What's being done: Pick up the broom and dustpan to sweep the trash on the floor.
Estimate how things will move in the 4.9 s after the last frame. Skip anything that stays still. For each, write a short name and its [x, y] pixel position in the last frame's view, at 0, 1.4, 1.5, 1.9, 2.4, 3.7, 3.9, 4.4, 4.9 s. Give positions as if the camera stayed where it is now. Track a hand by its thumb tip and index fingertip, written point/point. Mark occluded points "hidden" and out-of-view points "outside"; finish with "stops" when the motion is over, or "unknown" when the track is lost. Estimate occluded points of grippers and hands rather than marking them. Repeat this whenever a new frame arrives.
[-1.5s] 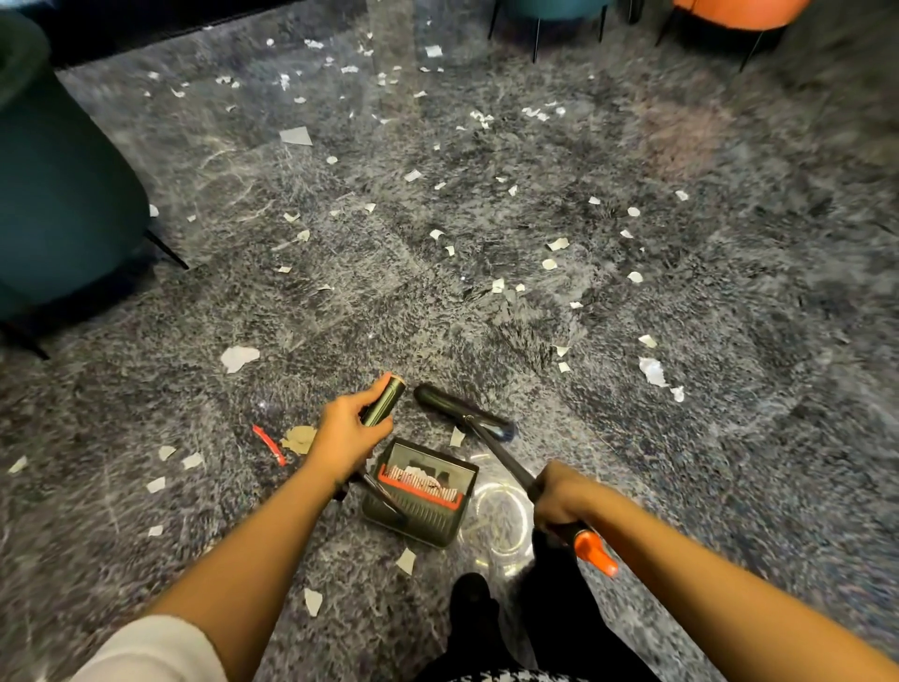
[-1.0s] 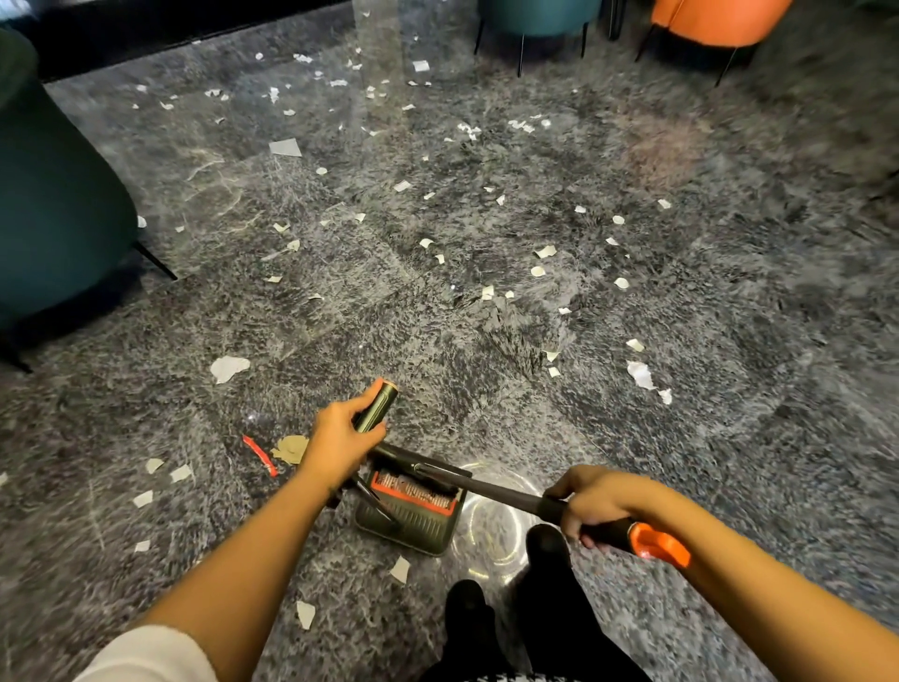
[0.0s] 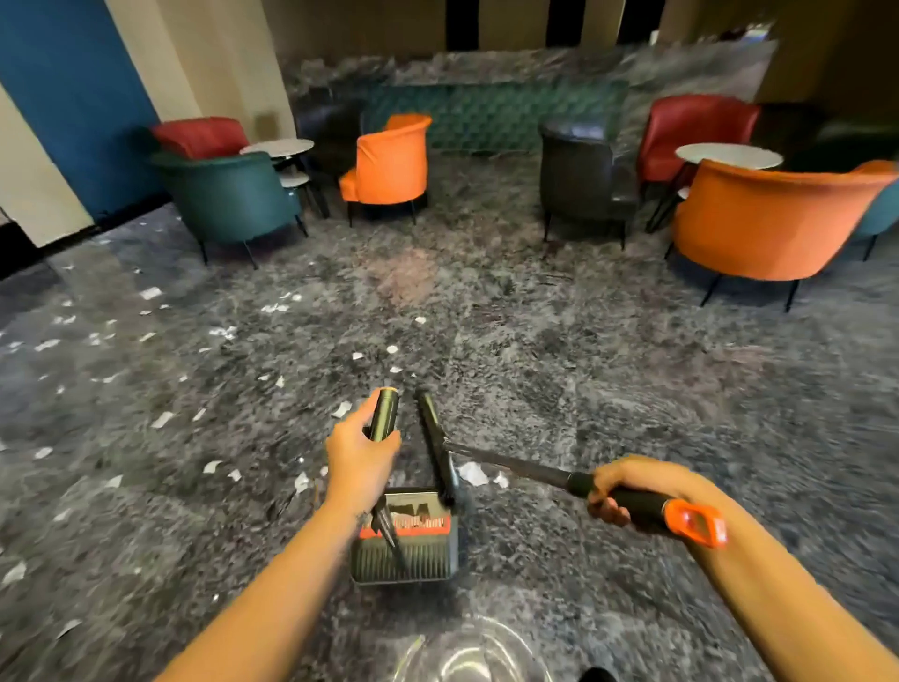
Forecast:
dark green dustpan with orange comb: [405, 534] outside outside outside outside outside outside outside outside
black broom with orange handle tip: [527, 468] outside outside outside outside outside outside outside outside
pile of white paper scraps: [413, 522] outside outside outside outside outside outside outside outside
right hand: [589, 499]/[592, 506] outside outside outside outside outside outside outside outside

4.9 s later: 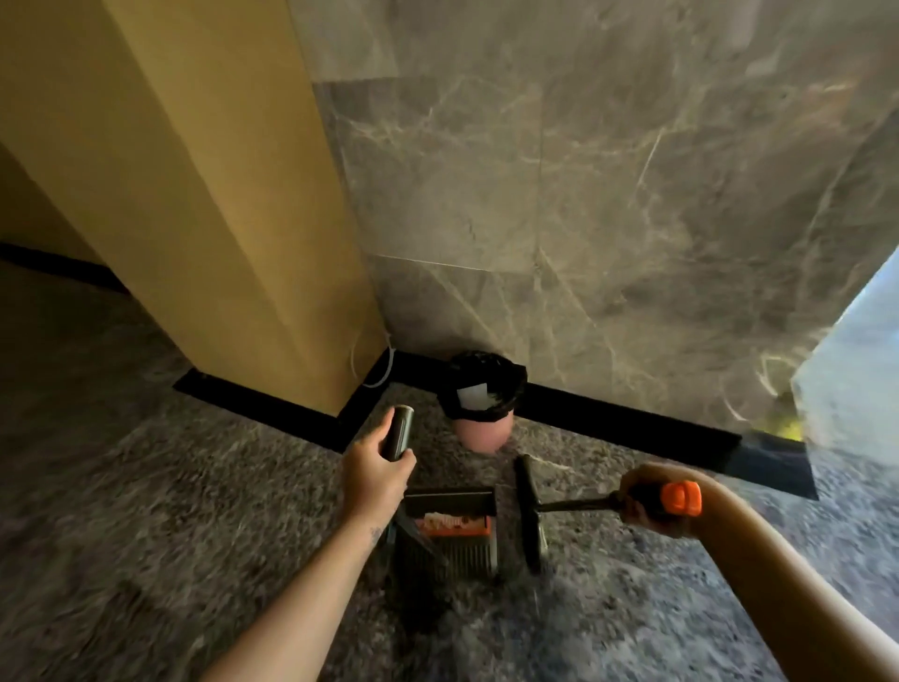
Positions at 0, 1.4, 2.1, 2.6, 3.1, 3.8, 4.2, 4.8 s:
dark green dustpan with orange comb: [444, 532] [325, 432] [282, 333] [345, 317] [362, 320] [353, 312] [350, 326] [346, 315]
black broom with orange handle tip: [579, 505] [404, 465] [374, 504] [388, 488] [410, 410] [411, 429] stops
pile of white paper scraps: [442, 520] [329, 426] [285, 325] [358, 337] [366, 341] [353, 340] [356, 353] [367, 338]
left hand: [406, 445]/[389, 401] [328, 400]/[335, 362] [305, 406]/[319, 357] [338, 423]/[377, 429] [329, 421]/[367, 457] [321, 405]/[359, 439] [334, 413]/[368, 412] [339, 403]/[372, 395]
right hand: [617, 492]/[615, 504] [402, 502]/[394, 494] [388, 536]/[371, 535] [401, 521]/[388, 515] [385, 488]/[403, 458] [389, 507]/[404, 479] [394, 502]/[402, 474] [393, 504]/[414, 474]

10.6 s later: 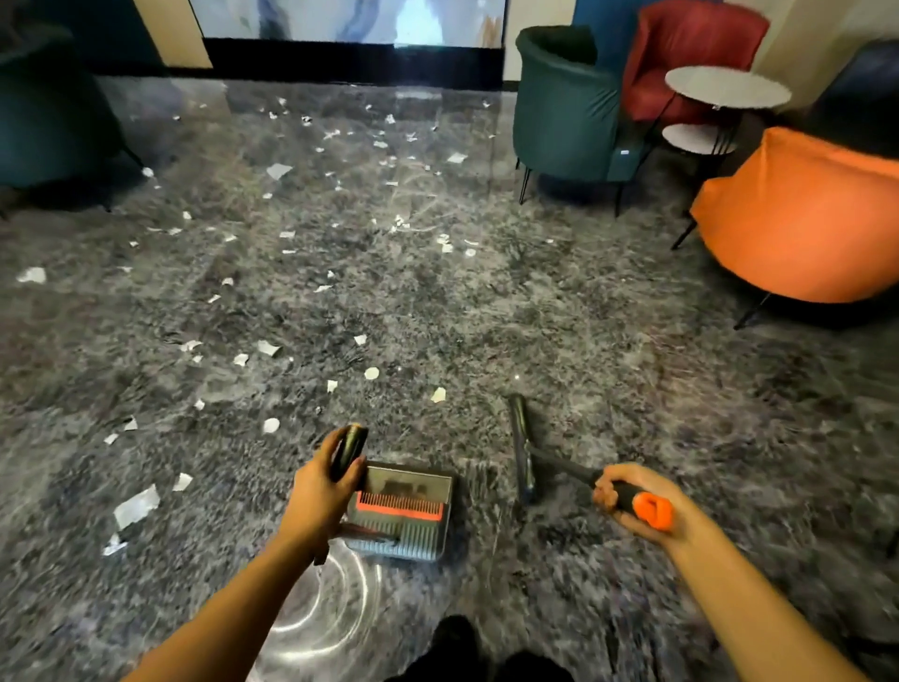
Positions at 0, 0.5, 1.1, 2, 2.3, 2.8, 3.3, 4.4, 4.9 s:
dark green dustpan with orange comb: [396, 512] [398, 367] [381, 329] [359, 353] [321, 336] [285, 299] [275, 307] [184, 375] [145, 386]
black broom with orange handle tip: [567, 467] [509, 303] [450, 300] [397, 274] [376, 248] [337, 238] [324, 275] [171, 274] [78, 348]
left hand: [364, 453]/[352, 423] [371, 339]/[359, 323] [348, 310]/[332, 294] [330, 317]/[311, 301] [270, 323]/[246, 314] [237, 299]/[217, 291] [235, 301]/[212, 293] [140, 394]/[102, 403] [105, 411]/[64, 423]
right hand: [597, 477]/[600, 473] [531, 318]/[531, 311] [479, 329]/[471, 323] [434, 268]/[427, 269] [398, 252]/[393, 241] [364, 249]/[357, 242] [359, 256]/[342, 270] [191, 269]/[180, 260] [117, 331]/[112, 329]

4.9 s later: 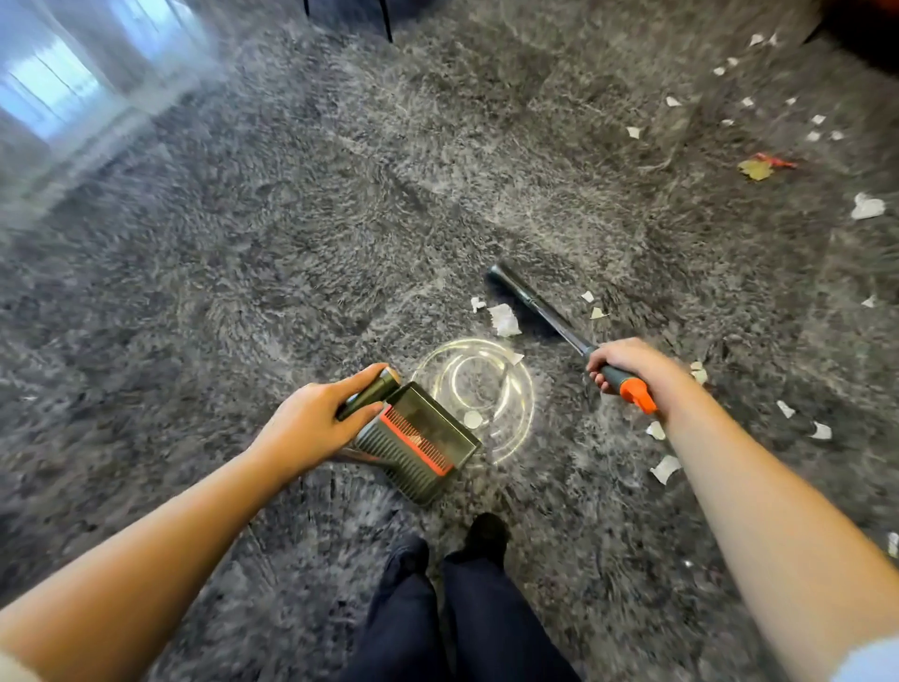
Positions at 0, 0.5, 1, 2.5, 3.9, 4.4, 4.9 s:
dark green dustpan with orange comb: [412, 443] [391, 458] [366, 487] [614, 417] [601, 288] [594, 270] [615, 212]
black broom with orange handle tip: [569, 335] [532, 427] [495, 526] [886, 598] [653, 366] [723, 328] [785, 235]
left hand: [379, 401]/[384, 357] [378, 393]/[384, 350] [383, 400]/[388, 356] [637, 350]/[660, 317] [659, 227]/[687, 209] [632, 197]/[654, 177] [624, 142]/[633, 119]
right hand: [593, 375]/[591, 374] [574, 509]/[566, 461] [566, 609]/[544, 538] outside [664, 421]/[667, 402] [748, 381]/[738, 363] [780, 274]/[789, 264]

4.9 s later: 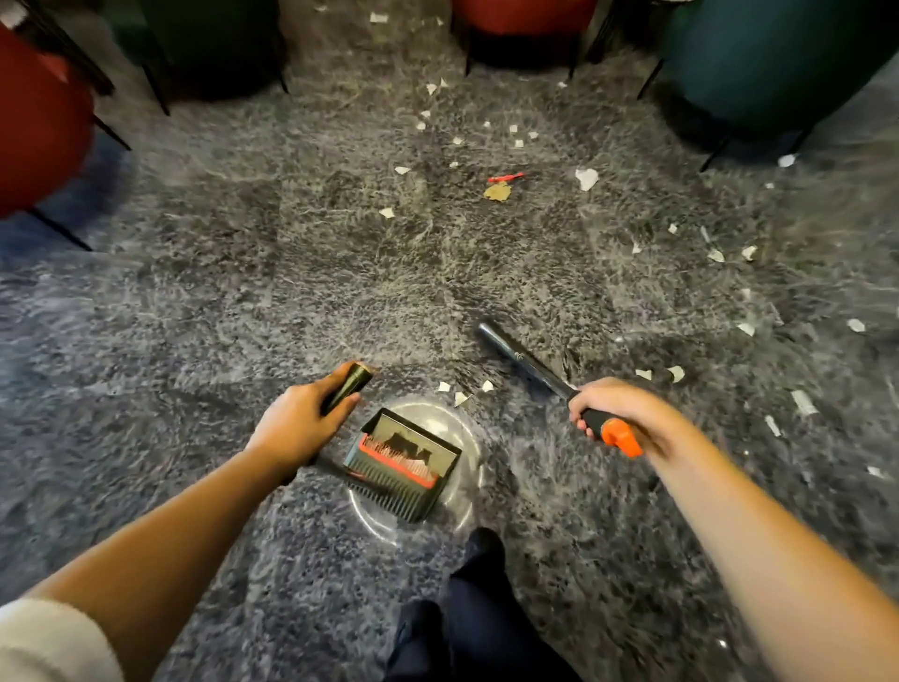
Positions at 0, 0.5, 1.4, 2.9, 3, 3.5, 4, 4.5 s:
dark green dustpan with orange comb: [396, 464] [387, 447] [388, 460] [631, 268] [627, 268] [612, 269] [608, 263] [599, 259]
black broom with orange handle tip: [555, 382] [512, 418] [547, 481] [689, 331] [679, 326] [677, 330] [689, 343] [658, 331]
left hand: [356, 393]/[352, 354] [353, 385]/[349, 348] [411, 375]/[415, 338] [669, 218]/[681, 209] [669, 217]/[682, 207] [666, 222]/[683, 210] [664, 220]/[686, 213] [653, 214]/[671, 209]
right hand: [575, 421]/[576, 416] [536, 489]/[533, 477] [637, 554]/[612, 530] [683, 382]/[692, 379] [679, 375]/[685, 372] [699, 388]/[686, 383] [664, 380]/[668, 380] [680, 387]/[672, 374]

